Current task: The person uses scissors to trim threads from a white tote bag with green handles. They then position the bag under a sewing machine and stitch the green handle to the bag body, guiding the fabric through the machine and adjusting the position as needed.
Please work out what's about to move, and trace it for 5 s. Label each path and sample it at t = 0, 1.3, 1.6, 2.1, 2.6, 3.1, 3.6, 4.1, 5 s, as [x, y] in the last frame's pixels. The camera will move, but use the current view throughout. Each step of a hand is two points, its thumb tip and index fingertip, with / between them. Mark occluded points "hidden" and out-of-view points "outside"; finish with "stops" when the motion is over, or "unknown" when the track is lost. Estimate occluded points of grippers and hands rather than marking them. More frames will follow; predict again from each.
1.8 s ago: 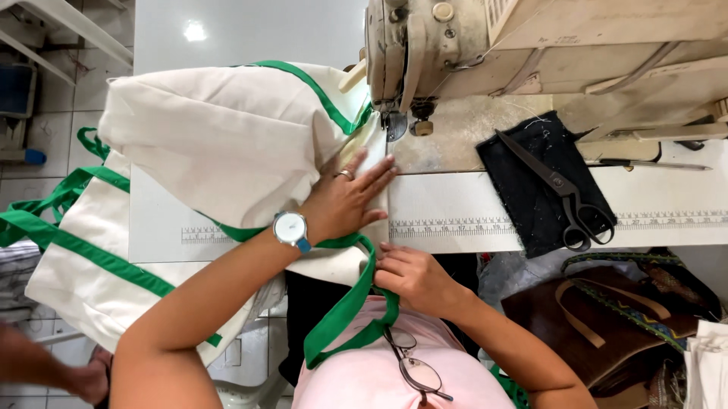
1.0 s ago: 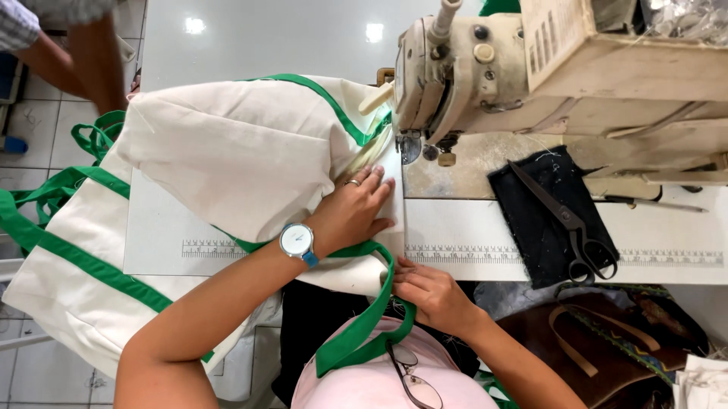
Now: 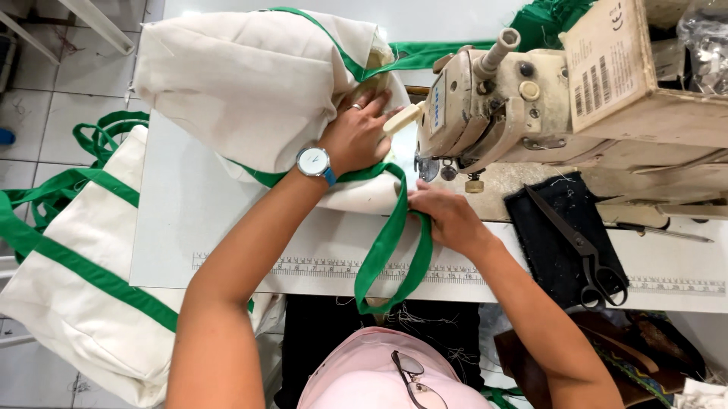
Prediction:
white tote bag with green handles: [271, 105] [298, 256] [300, 249] [296, 273] [280, 278] [298, 283] [297, 264] [292, 256] [293, 184]
left hand: [390, 138]/[397, 113] [429, 347]/[421, 325] [407, 305]/[432, 282] [196, 331]/[183, 318] [405, 408]/[385, 384] [362, 356]/[347, 373] [417, 293]/[428, 255] [387, 290]/[404, 258] [362, 202]/[403, 189]
right hand: [405, 210]/[400, 202] [447, 243]/[436, 218] [428, 266]/[434, 232] [476, 244]/[465, 232] [388, 321]/[385, 287] [395, 328]/[401, 309] [403, 316]/[403, 312] [410, 305]/[403, 301] [409, 235]/[405, 233]

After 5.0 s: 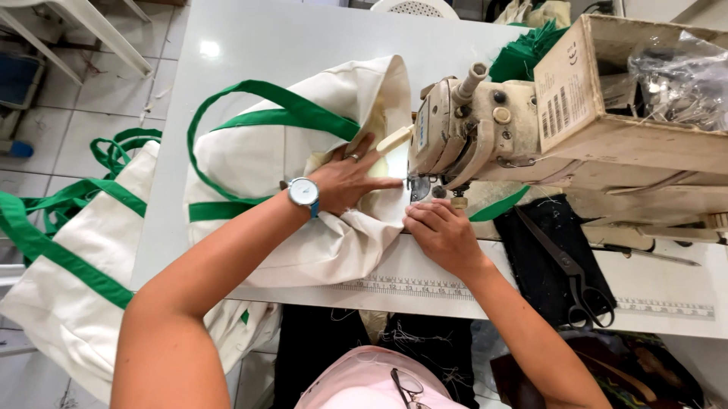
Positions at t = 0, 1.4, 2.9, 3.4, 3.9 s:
left hand: [362, 193]/[400, 181] [336, 224]/[346, 221] [381, 272]/[383, 243] [384, 281]/[395, 250] [389, 260]/[404, 240]
right hand: [404, 219]/[401, 218] [423, 228]/[406, 205] [387, 306]/[383, 305] [388, 298]/[385, 296] [391, 296]/[387, 293]

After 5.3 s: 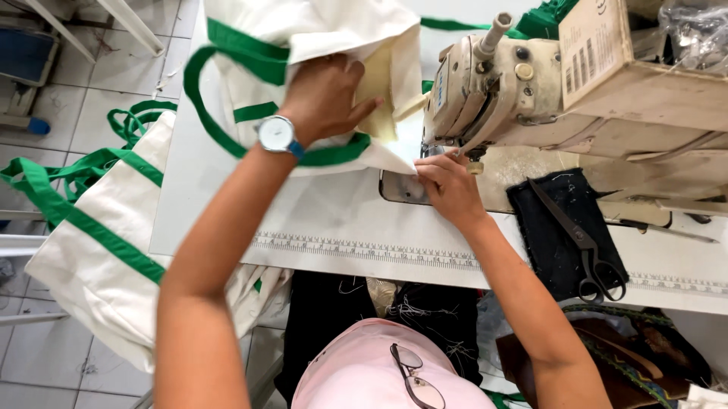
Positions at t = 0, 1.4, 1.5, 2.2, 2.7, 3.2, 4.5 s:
white tote bag with green handles: [313, 74] [293, 160] [291, 162] [294, 168] [291, 149] [291, 143] [295, 156]
left hand: [379, 109]/[354, 78] [409, 195]/[419, 175] [418, 213]/[423, 211] [410, 217]/[418, 204] [412, 184]/[419, 168] [388, 237]/[403, 216] [410, 244]/[422, 212]
right hand: [415, 174]/[416, 175] [412, 239]/[402, 235] [411, 241]/[403, 239] [422, 244]/[416, 234] [430, 213]/[421, 199] [428, 211]/[422, 194] [443, 205]/[428, 208]

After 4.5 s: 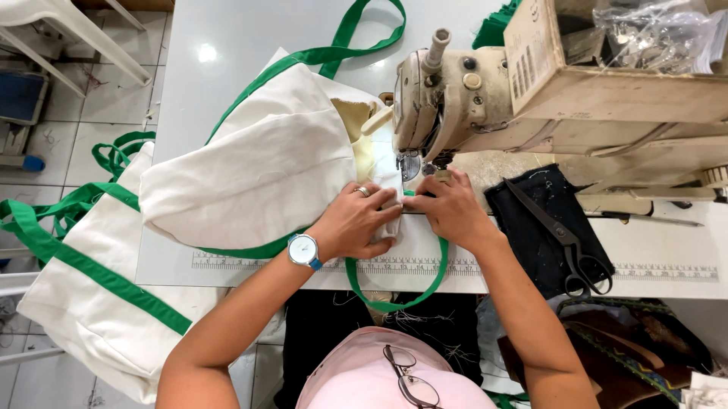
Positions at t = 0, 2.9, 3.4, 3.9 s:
white tote bag with green handles: [273, 165] [221, 197] [211, 200] [192, 214]
left hand: [393, 242]/[402, 209] [340, 268]/[357, 232] [343, 270]/[345, 235] [348, 241]/[346, 219]

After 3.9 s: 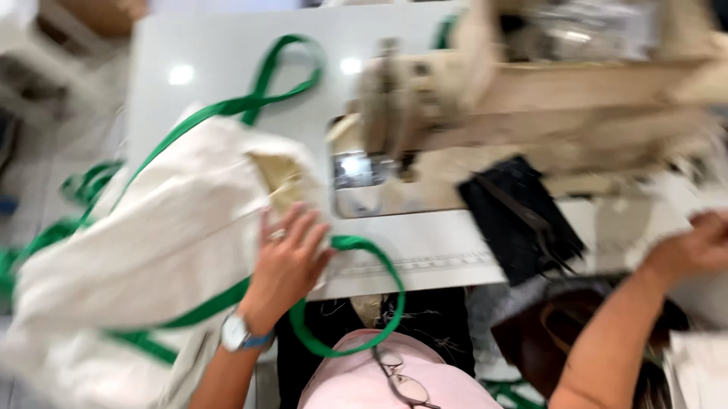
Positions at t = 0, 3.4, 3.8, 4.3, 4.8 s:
white tote bag with green handles: [171, 239] [225, 301] stops
bobbin with white thread: hidden [550, 296] [555, 289] [523, 261] [409, 281]
right hand: [723, 218]/[713, 218] [544, 294]/[564, 311] [552, 289]/[563, 312] [520, 266]/[522, 257] [417, 271]/[405, 284]

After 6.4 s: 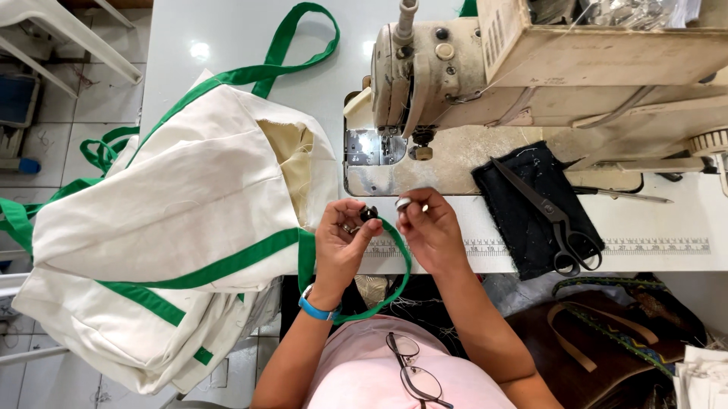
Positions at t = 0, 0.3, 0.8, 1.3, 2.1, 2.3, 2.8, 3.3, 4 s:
bobbin with white thread: [403, 204] [396, 217] hidden hidden hidden hidden hidden hidden hidden
small metal bobbin case: [367, 214] [390, 216] [381, 227] [391, 238] [365, 234] [373, 245] [374, 237] [368, 237] [369, 243]
left hand: [374, 221]/[361, 206] [392, 232]/[381, 212] [382, 234]/[379, 214] [382, 240]/[383, 228] [359, 241]/[354, 228] [365, 250]/[365, 234] [379, 242]/[375, 226] [358, 245]/[358, 228] [360, 245]/[363, 233]
right hand: [410, 206]/[406, 197] [399, 220]/[406, 216] [402, 229]/[405, 232] [438, 238]/[439, 244] [448, 260]/[446, 266] [460, 244]/[459, 247] [490, 264]/[488, 264] [459, 267]/[460, 267] [515, 240]/[516, 241]

